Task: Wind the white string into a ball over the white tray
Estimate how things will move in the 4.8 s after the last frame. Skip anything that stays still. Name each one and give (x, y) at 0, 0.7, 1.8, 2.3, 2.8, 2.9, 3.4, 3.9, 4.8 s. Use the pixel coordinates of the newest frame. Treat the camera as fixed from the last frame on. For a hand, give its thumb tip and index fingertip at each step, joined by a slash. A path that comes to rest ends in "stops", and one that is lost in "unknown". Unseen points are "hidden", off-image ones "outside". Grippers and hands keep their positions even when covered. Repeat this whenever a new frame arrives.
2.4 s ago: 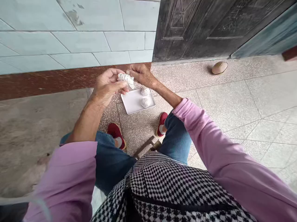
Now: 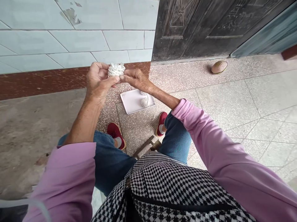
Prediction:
white oblong string bundle: (116, 70) (116, 75) (124, 71) (137, 77) (140, 78) (135, 74) (121, 73) (134, 85) (132, 87)
left hand: (121, 78)/(107, 70) (118, 74)/(112, 75) (128, 75)/(119, 67) (140, 77)/(133, 75) (141, 80)/(136, 74) (137, 76)/(132, 70) (124, 75)/(117, 69) (134, 87)/(134, 82) (132, 89)/(132, 85)

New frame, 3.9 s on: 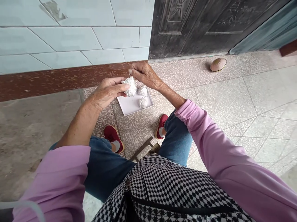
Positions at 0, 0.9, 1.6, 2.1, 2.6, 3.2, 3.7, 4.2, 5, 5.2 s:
white oblong string bundle: (130, 86) (128, 89) (116, 72) (115, 70) (106, 68) (128, 86) (120, 74) (104, 68) (100, 71) (99, 71)
left hand: (130, 89)/(131, 83) (128, 91)/(128, 87) (116, 78)/(112, 70) (114, 76)/(112, 66) (110, 63)/(101, 68) (132, 83)/(126, 86) (122, 74)/(113, 70) (110, 68)/(97, 67) unknown
right hand: (123, 67)/(134, 78) (121, 72)/(132, 78) (120, 76)/(122, 80) (106, 76)/(125, 82) (108, 84)/(121, 90) (112, 65)/(133, 76) (107, 66)/(130, 77) (103, 92)/(123, 93) (154, 74)/(156, 79) (159, 79)/(155, 80)

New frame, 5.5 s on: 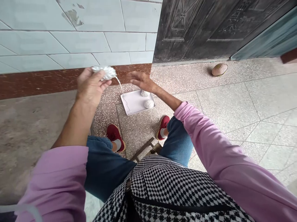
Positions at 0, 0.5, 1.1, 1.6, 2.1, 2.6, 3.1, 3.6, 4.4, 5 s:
white oblong string bundle: (105, 73) (121, 74) (119, 72) (130, 77) (125, 76) (134, 83) (129, 71) (133, 83) (130, 68) (126, 75)
left hand: (107, 70)/(96, 72) (126, 72)/(111, 70) (124, 75)/(110, 68) (130, 84)/(125, 72) (127, 80)/(126, 74) (133, 85)/(129, 79) (129, 73)/(117, 73) (133, 84)/(127, 78) (127, 74)/(118, 71) (129, 76)/(123, 71)
right hand: (124, 81)/(127, 80) (120, 67)/(126, 79) (120, 86)/(127, 92) (127, 69)/(134, 79) (125, 84)/(129, 91) (123, 66)/(139, 76) (126, 75)/(130, 79) (126, 72)/(135, 82) unknown

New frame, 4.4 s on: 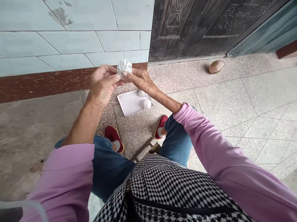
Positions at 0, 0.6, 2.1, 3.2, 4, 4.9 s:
white oblong string bundle: (124, 68) (121, 75) (125, 80) (124, 84) (113, 73) (116, 76)
left hand: (122, 75)/(113, 71) (124, 76)/(118, 71) (131, 84)/(126, 80) (129, 87)/(125, 80) (118, 75)/(106, 70) (120, 79)/(106, 72)

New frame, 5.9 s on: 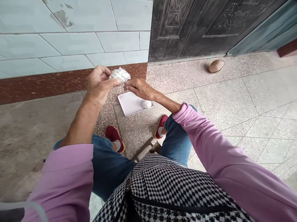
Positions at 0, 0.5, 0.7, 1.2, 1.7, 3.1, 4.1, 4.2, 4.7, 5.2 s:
white oblong string bundle: (120, 76) (130, 88) (124, 79) (121, 76) (112, 74) (130, 90) (124, 85) (127, 88) (132, 89) (125, 81)
left hand: (122, 80)/(107, 75) (128, 94)/(122, 84) (123, 87)/(116, 73) (122, 87)/(114, 75) (114, 77)/(107, 72) (130, 96)/(127, 86) (127, 90)/(124, 81) (129, 91)/(129, 89) (132, 92)/(132, 82) (126, 85)/(123, 74)
right hand: (120, 85)/(129, 91) (118, 70)/(133, 82) (118, 74)/(133, 85) (110, 80)/(130, 86) (122, 89)/(124, 95) (123, 73)/(133, 82) (115, 80)/(130, 88) (119, 76)/(133, 84) (121, 73)/(131, 82) (122, 72)/(132, 81)

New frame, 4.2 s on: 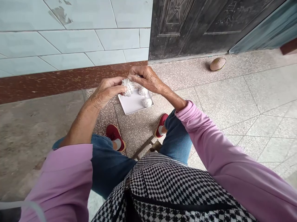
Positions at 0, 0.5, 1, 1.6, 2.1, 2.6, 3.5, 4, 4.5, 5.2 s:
white oblong string bundle: (127, 87) (132, 88) (125, 79) (119, 75) (119, 76) (121, 76) (126, 84) (72, 76) (1, 66) (110, 70)
left hand: (129, 90)/(128, 87) (132, 91)/(132, 81) (126, 84)/(123, 73) (123, 81)/(115, 72) (127, 82)/(116, 73) (124, 80)/(118, 74) (126, 79)/(126, 79) unknown
right hand: (118, 74)/(133, 82) (120, 72)/(131, 80) (121, 71)/(132, 80) (123, 79)/(127, 87) (124, 76)/(128, 86) (118, 71)/(129, 82) (119, 65)/(133, 78) (116, 77)/(130, 85) (125, 46)/(127, 63) (108, 91)/(113, 92)

